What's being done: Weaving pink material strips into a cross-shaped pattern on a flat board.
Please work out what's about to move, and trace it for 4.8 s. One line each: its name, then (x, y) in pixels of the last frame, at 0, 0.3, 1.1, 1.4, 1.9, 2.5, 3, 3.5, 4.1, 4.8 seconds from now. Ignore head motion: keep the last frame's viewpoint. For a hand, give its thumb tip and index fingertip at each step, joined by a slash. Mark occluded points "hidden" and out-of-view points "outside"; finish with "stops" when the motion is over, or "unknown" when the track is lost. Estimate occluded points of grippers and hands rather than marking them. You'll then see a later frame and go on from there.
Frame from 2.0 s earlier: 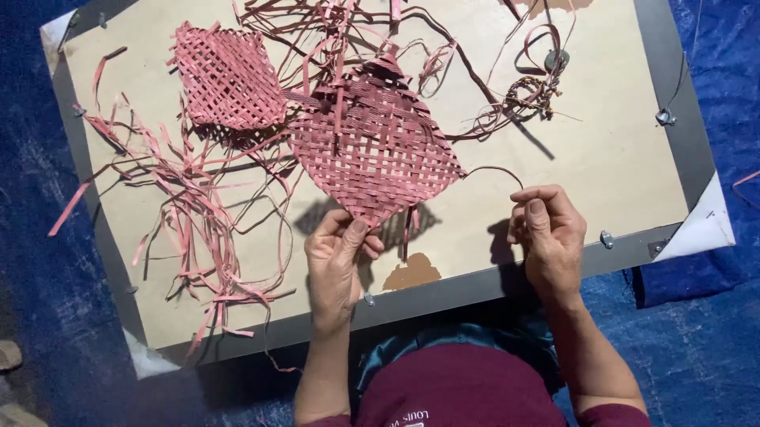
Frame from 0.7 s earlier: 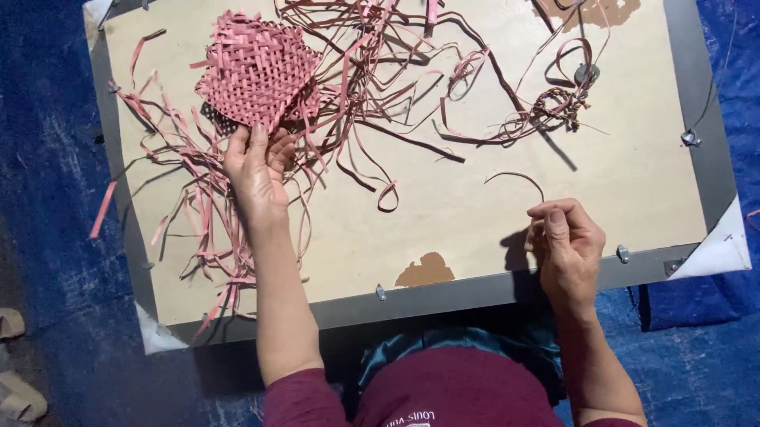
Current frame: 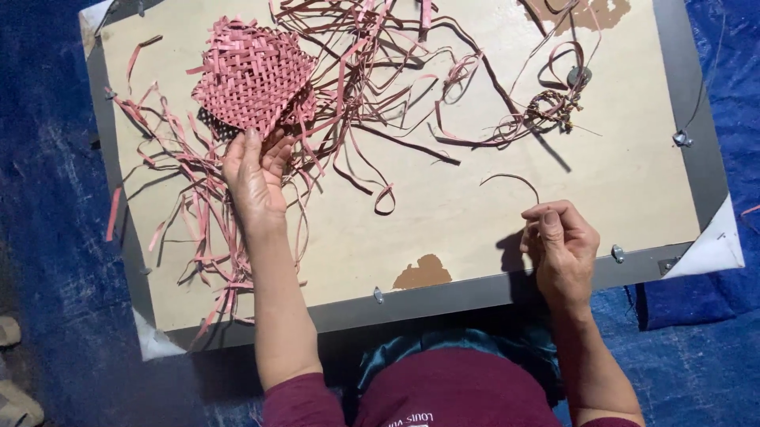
thin curved strand: (518, 177) (519, 175) (538, 176) (536, 176) hidden hidden (579, 185) stops
tangled brown strand coil: (549, 109) (549, 109) (549, 109) (549, 109) (549, 109) (555, 27) (564, 34) stops
bunch of wide pink strips: hidden hidden hidden hidden hidden hidden hidden outside (623, 328) (597, 304)
left hand: (251, 130)/(255, 128) (252, 131)/(251, 126) (319, 219)/(321, 208) (346, 225)/(348, 213) (373, 222)/(376, 212) (381, 217)/(385, 207) (390, 218)/(391, 207) (386, 229)/(387, 217) (387, 229)/(389, 217) (402, 233)/(403, 221)
right hand: (548, 208)/(526, 215) (548, 207)/(526, 214) (551, 208)/(531, 213) (549, 209)/(528, 216) (534, 213)/(533, 186) (519, 89)/(517, 48) (555, 210)/(545, 185) outside (747, 331)/outside (562, 288)/(609, 306)

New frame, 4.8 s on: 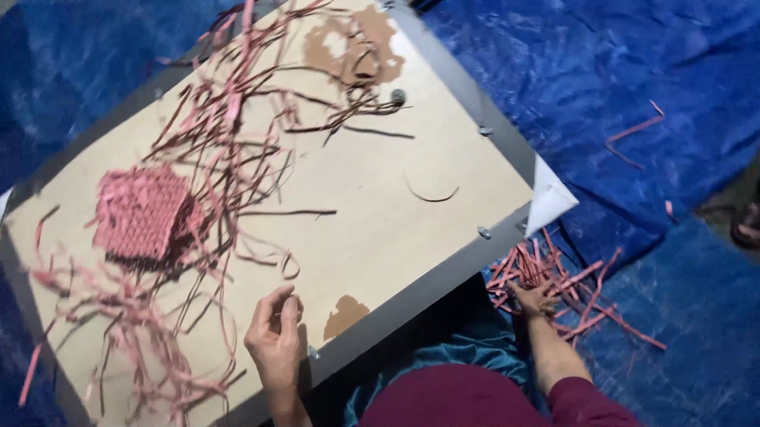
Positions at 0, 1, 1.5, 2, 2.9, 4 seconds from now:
bunch of wide pink strips: (544, 280) (526, 274) (584, 279) (518, 247) (300, 142) (300, 142)
flat dark pink strip: hidden hidden hidden hidden (357, 179) (328, 111)
left hand: (291, 301)/(291, 290) (277, 319)/(277, 307) (274, 319)/(275, 307) (271, 318)/(273, 307) stops
right hand: (507, 280)/(554, 277) (515, 286)/(535, 273) (584, 254)/(586, 258) unknown

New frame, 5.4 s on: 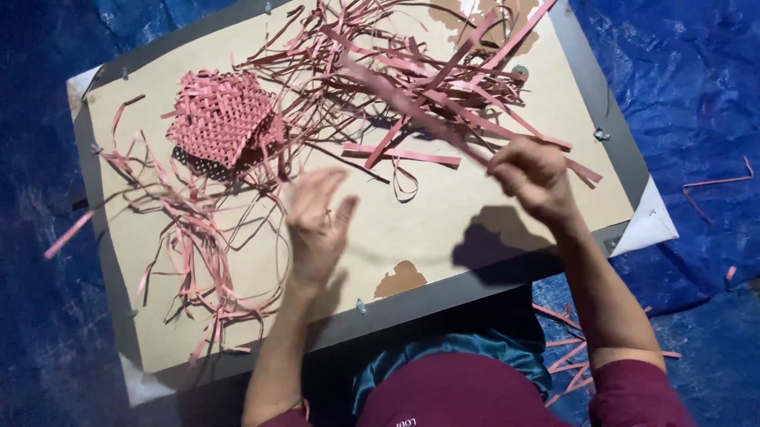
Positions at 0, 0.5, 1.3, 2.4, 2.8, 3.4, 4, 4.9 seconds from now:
flat dark pink strip: (410, 109) (361, 179) (356, 168) (371, 187) (373, 188) (373, 182) (381, 188) (386, 186)
flat light pink strip: (522, 140) (522, 140) (522, 140) (522, 140) (522, 140) (494, 125) (475, 151) (430, 183)
left hand: (358, 201)/(343, 167) (340, 168)/(346, 163) (333, 168)/(334, 160) (375, 184)/(376, 179) (376, 184)/(375, 177) (380, 183)/(379, 174) (387, 186)/(386, 177) (395, 188)/(392, 179)
right hand: (491, 170)/(489, 172) (458, 209)/(461, 219) (477, 195)/(451, 195) unknown

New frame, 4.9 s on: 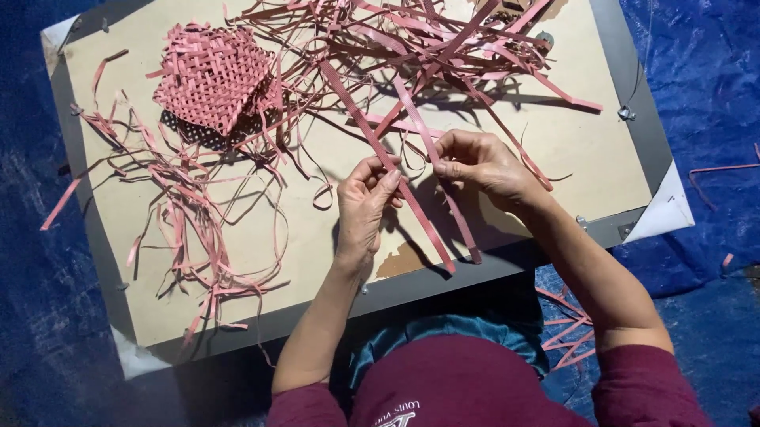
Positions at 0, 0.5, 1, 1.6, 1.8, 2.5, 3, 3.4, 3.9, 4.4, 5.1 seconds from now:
flat dark pink strip: (389, 166) (389, 166) (397, 164) (423, 165) (424, 165) (432, 166) (429, 161) (431, 159) (408, 154) (413, 156) (406, 182)
flat light pink strip: (437, 164) (438, 166) (433, 153) (423, 176) (422, 178) (423, 178) (401, 183) (406, 182) (391, 178) (402, 180) (399, 197)
left hand: (399, 168)/(397, 157) (398, 169)/(396, 158) (407, 170)/(404, 155) (422, 186)/(397, 139) (421, 177)/(410, 154) (432, 189)/(423, 180) (397, 174)/(396, 177) (427, 187)/(420, 186) (413, 176)/(408, 180) (434, 200)/(421, 188) (423, 237)/(413, 211)
right hand: (429, 169)/(429, 160) (428, 170)/(430, 161) (428, 162)/(427, 155) (412, 188)/(414, 179) (406, 190)/(409, 178) (410, 185)/(415, 173) (411, 194)/(413, 180) (415, 194)/(418, 179) (429, 184)/(425, 176) (421, 186)/(420, 178) (418, 194)/(415, 189)

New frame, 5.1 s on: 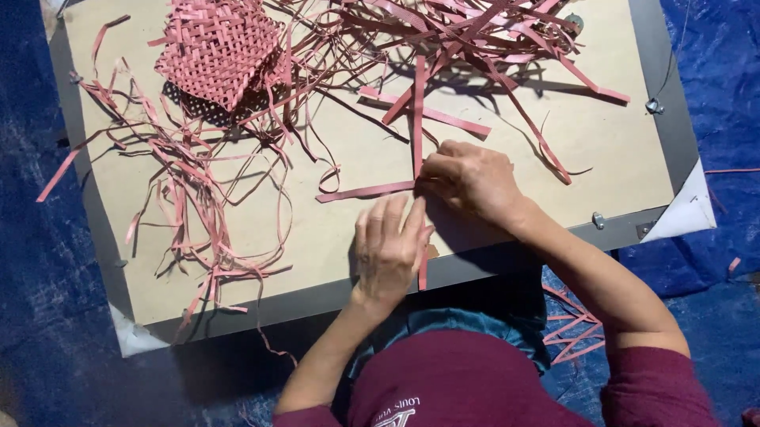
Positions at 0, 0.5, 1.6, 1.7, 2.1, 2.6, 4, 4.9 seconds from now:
flat pink strip: hidden hidden hidden hidden (581, 31) (424, 152) (424, 154) (448, 80)
left hand: (433, 228)/(425, 201) (435, 232)/(431, 190) stops
right hand: (430, 183)/(427, 178) (458, 141)/(459, 135) (501, 32)/(523, 30) (523, 24)/(540, 25) (597, 65)/(588, 58) (479, 152)/(479, 152) (469, 151)/(467, 150) (498, 105)/(485, 100)

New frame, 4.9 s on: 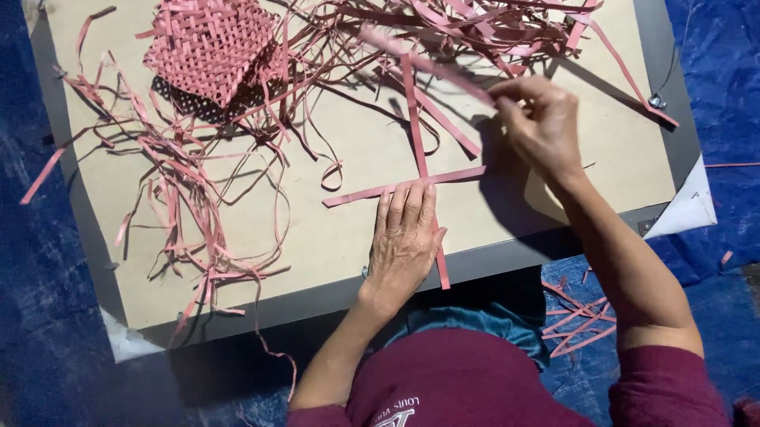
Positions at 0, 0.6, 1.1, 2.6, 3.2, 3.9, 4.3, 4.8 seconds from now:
flat pink strip: (449, 76) (430, 159) (428, 169) stops
right hand: (500, 101)/(487, 96) (473, 141)/(465, 144) (470, 155)/(462, 157) (456, 168)/(446, 165) (513, 56)/(516, 53) (523, 15)/(515, 9) (485, 2)/(486, 3) (512, 1)/(526, 2)

